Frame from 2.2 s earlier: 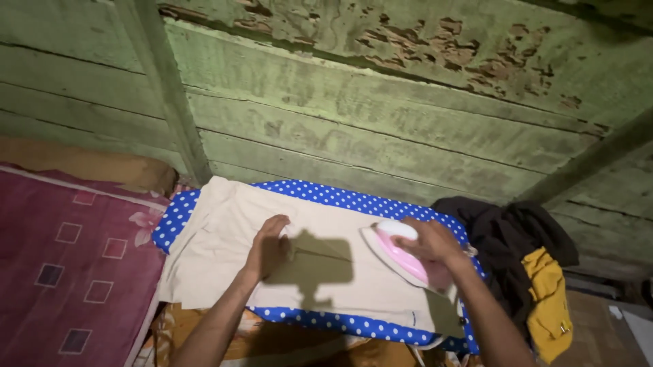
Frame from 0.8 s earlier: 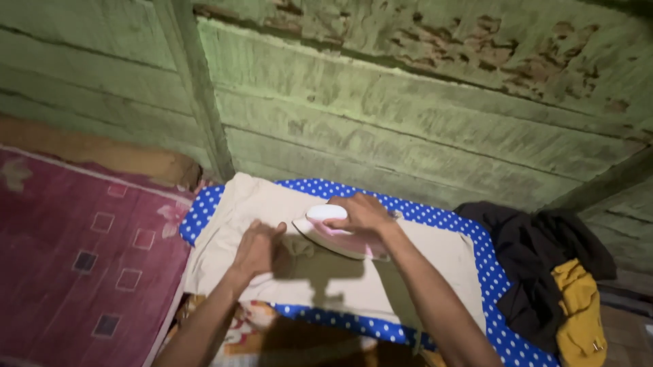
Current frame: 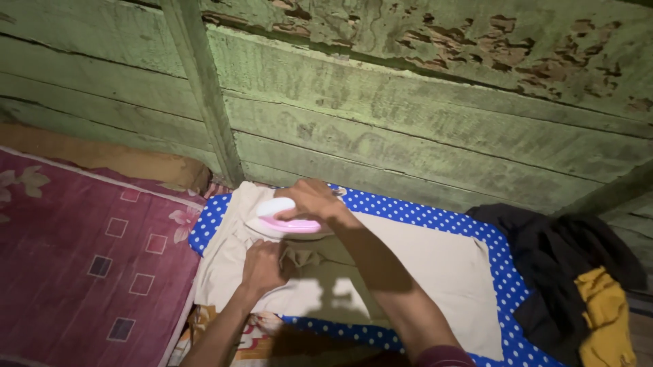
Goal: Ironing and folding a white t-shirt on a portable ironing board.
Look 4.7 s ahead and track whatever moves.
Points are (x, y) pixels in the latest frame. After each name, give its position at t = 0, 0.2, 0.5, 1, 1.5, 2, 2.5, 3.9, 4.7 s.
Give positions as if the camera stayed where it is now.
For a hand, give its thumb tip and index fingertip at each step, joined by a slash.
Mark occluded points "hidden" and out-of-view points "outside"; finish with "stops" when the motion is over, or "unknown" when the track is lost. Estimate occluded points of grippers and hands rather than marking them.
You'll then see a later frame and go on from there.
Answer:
pink and white iron: (290, 218) (284, 211) (317, 220) (443, 270) (494, 285) (487, 288) (392, 256) (382, 250) (296, 220)
left hand: (287, 262)/(282, 254) (286, 261)/(281, 254) (288, 256)/(285, 249) (286, 252)/(281, 250) stops
right hand: (277, 219)/(277, 201) (264, 202)/(271, 182) (302, 208)/(309, 190) (430, 251)/(444, 229) (483, 257)/(502, 252) (473, 272)/(487, 251) (376, 247)/(379, 225) (366, 239)/(371, 219) (279, 219)/(285, 201)

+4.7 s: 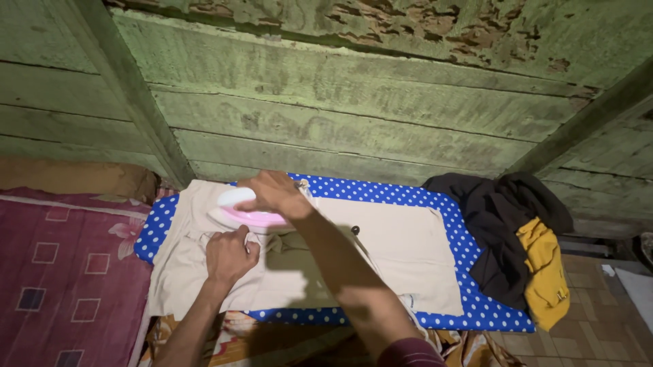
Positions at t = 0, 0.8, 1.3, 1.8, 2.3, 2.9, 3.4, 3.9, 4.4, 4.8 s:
pink and white iron: (255, 211) (346, 222) (447, 251) (398, 246) (333, 236) (437, 248) (413, 251) (485, 252) (499, 246) (499, 247)
left hand: (250, 241)/(245, 239) (250, 240)/(246, 235) (256, 241)/(251, 237) (263, 243)/(260, 236) (261, 245)/(265, 238) (271, 242)/(273, 230) (268, 229)/(262, 221) (243, 242)/(249, 223) (255, 221)/(251, 200) (234, 222)/(231, 193)
right hand: (237, 212)/(241, 194) (329, 210)/(340, 188) (436, 228)/(454, 215) (385, 233)/(393, 212) (316, 227)/(322, 210) (425, 234)/(438, 215) (403, 236)/(415, 217) (488, 229)/(508, 235) (511, 249)/(524, 259) (500, 260)/(531, 263)

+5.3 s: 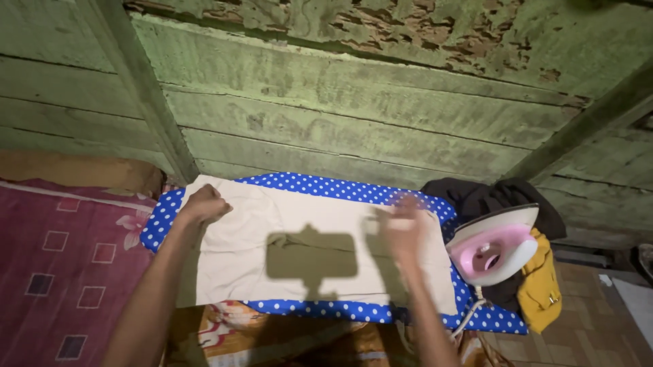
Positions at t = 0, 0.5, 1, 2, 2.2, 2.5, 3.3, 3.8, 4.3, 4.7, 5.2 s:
white t-shirt: (306, 249) (304, 247) (303, 250) (299, 249) (299, 251) (301, 249) (300, 246) (294, 246) (278, 247) (275, 246) (270, 249)
left hand: (227, 206)/(213, 195) (223, 204)/(234, 185) (219, 210)/(223, 183) (210, 218)/(211, 211) (206, 220)/(203, 209) (209, 230)/(194, 219) (351, 244)/(354, 223) (349, 250)/(354, 230) (355, 234)/(350, 215) (357, 250)/(360, 228) (338, 237)/(341, 227)
right hand: (385, 213)/(404, 197) (267, 210)/(258, 198) (273, 215)/(271, 193) (278, 227)/(275, 214) (277, 232)/(271, 220) (265, 263)/(267, 263) (421, 251)/(435, 246) (415, 240)/(428, 227) (373, 243)/(369, 208) (380, 238)/(390, 221) (372, 248)/(395, 237)

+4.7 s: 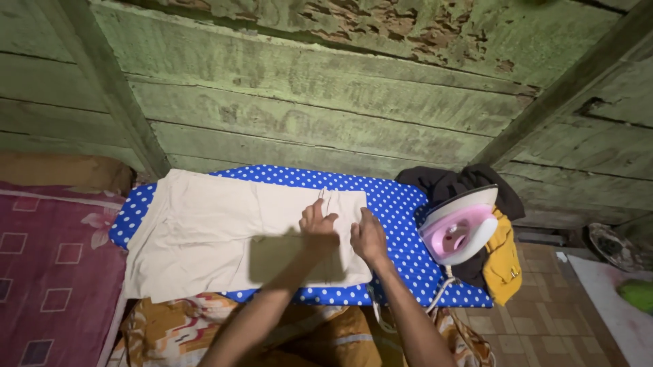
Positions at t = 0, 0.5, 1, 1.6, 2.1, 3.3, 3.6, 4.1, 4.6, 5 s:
pink and white iron: (459, 226) (459, 226) (459, 226) (459, 226) (455, 213) (392, 259) (386, 242) (381, 234) (409, 272) (393, 250)
white t-shirt: (250, 236) (245, 239) (280, 240) (290, 239) stops
left hand: (333, 237)/(335, 216) (314, 225)/(317, 216) (292, 230)/(289, 213) (329, 238)/(341, 217) (361, 248)/(369, 229) (347, 248)/(345, 222) (348, 247)/(347, 222) (347, 247)/(342, 220) stops
right hand: (355, 224)/(364, 207) (347, 235)/(369, 224) (387, 230)/(390, 228) (406, 248)/(423, 238) (460, 215)/(479, 217) (379, 234)/(389, 218) (378, 211)/(390, 197) (376, 207)/(387, 194) (403, 244)/(416, 226) (382, 223)/(394, 209)

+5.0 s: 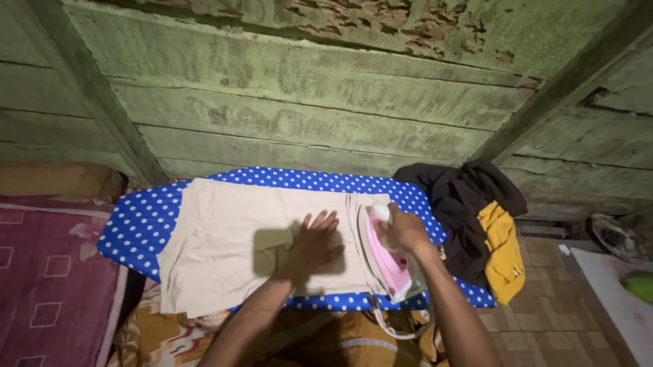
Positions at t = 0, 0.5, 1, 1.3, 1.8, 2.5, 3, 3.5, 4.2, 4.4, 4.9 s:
pink and white iron: (391, 251) (396, 248) (441, 212) (444, 212) (444, 221) stops
white t-shirt: (281, 245) (281, 245) (281, 245) (281, 245) (281, 245) (283, 244) (256, 243) (256, 242) (255, 240) (254, 241) (241, 237)
left hand: (343, 248)/(336, 220) (342, 249)/(336, 220) (342, 250)/(336, 221) (343, 248)/(337, 220) (340, 249)/(335, 221) (335, 240)/(338, 224) (318, 207)/(322, 200) (299, 216)/(304, 203) (298, 230)/(298, 201) (297, 234)/(294, 199) (204, 229)/(211, 183)
right hand: (379, 224)/(390, 209) (387, 220)/(399, 203) (446, 198)/(468, 201) (448, 212)/(475, 216) (441, 248)/(468, 243) (378, 223)/(373, 214) (307, 223)/(305, 203) (326, 227)/(328, 207) (317, 232)/(321, 213) (316, 227)/(320, 206) (288, 236)/(288, 212)

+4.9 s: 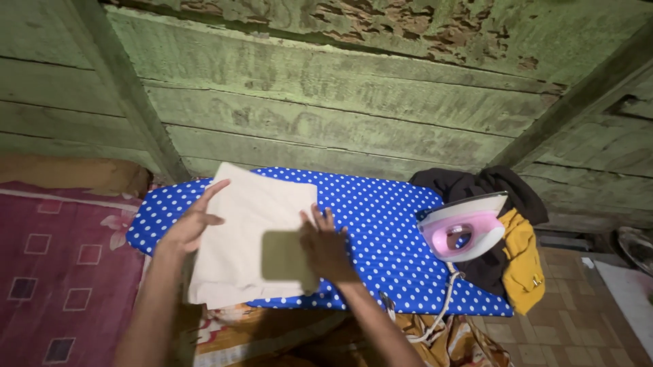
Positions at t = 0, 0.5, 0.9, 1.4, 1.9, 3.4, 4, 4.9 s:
pink and white iron: (463, 228) (463, 228) (463, 228) (463, 228) (463, 228) (459, 228) (377, 210) (352, 215)
white t-shirt: (257, 236) (255, 243) (296, 239) (309, 239) stops
left hand: (222, 227)/(230, 183) (220, 218)/(220, 196) (275, 215)/(272, 192) (311, 213)/(310, 189) (310, 257)/(290, 218) (293, 225)/(286, 211) (296, 227)/(286, 209) (315, 241)/(286, 206)
right hand: (302, 237)/(303, 214) (296, 236)/(303, 216) (346, 235)/(344, 206) (314, 212)/(317, 192) (331, 253)/(348, 222) (460, 236)/(477, 237) (381, 201)/(397, 189) (339, 195)/(363, 187)

